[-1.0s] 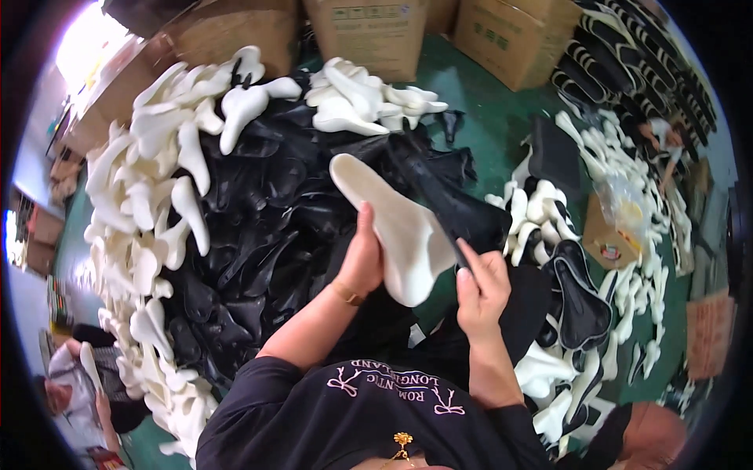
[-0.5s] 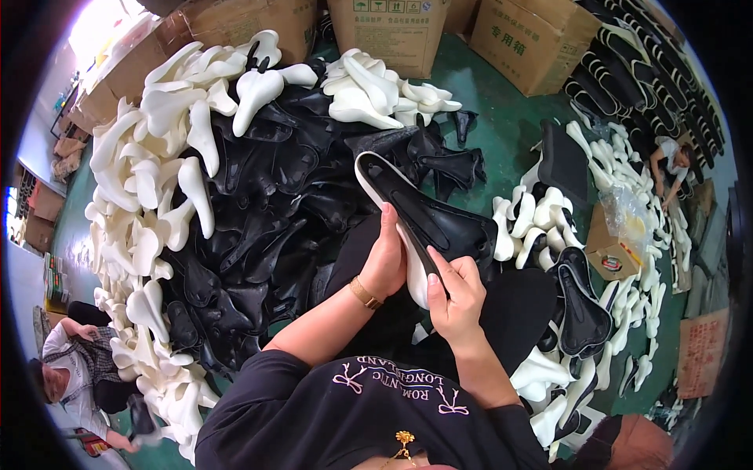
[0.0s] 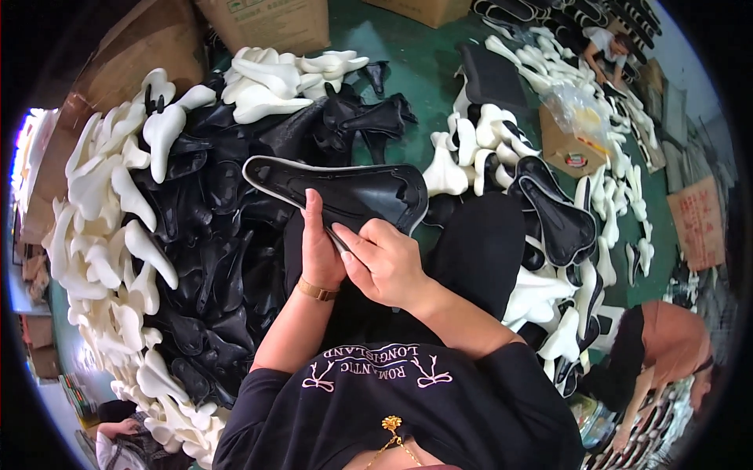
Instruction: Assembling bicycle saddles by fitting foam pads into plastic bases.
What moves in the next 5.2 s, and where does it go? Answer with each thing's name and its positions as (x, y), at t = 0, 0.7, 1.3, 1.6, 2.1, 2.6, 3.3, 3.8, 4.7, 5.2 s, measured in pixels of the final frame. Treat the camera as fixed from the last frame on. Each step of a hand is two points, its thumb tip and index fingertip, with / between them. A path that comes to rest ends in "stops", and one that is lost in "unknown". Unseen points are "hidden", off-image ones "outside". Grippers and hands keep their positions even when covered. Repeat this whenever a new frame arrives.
white foam saddle pad: (148, 251) (148, 251) (148, 251) (152, 244) (138, 264) (212, 302) (205, 294) (215, 251) (237, 253) (643, 230)
black plastic saddle base: hidden hidden hidden (230, 260) (230, 260) (227, 210) (253, 227) (265, 223) (274, 233) (642, 239)
left hand: (304, 192)/(345, 182) (327, 197)/(344, 185) (185, 253)/(180, 259) (171, 272)/(180, 271) (143, 303)/(144, 301) (179, 320)/(190, 300) (177, 262)/(196, 233) (222, 239)/(242, 227) (241, 240)/(241, 222) (302, 313)/(283, 309)
right hand: (350, 254)/(342, 227) (401, 218)/(417, 179) (603, 229)/(608, 214) (608, 224)/(614, 211) (245, 236)/(231, 228) (232, 217)/(223, 210) (276, 283)/(249, 259) (265, 282)/(244, 261) (299, 236)/(304, 201) (660, 222)/(664, 204)

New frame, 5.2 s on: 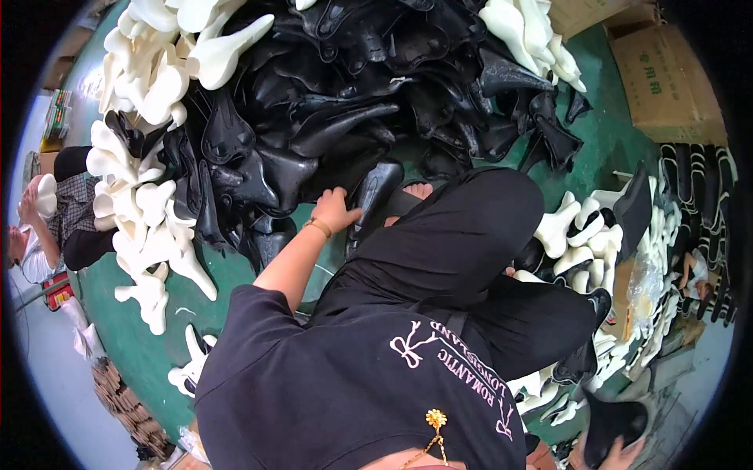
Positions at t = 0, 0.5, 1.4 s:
glossy black plastic saddle base: (374, 197) (370, 196) (473, 113)
left hand: (360, 214)/(344, 192) (363, 220)/(345, 200) (427, 139)/(443, 101)
right hand: (623, 430)/(634, 424) (575, 403)/(580, 402) (618, 139)/(624, 128)

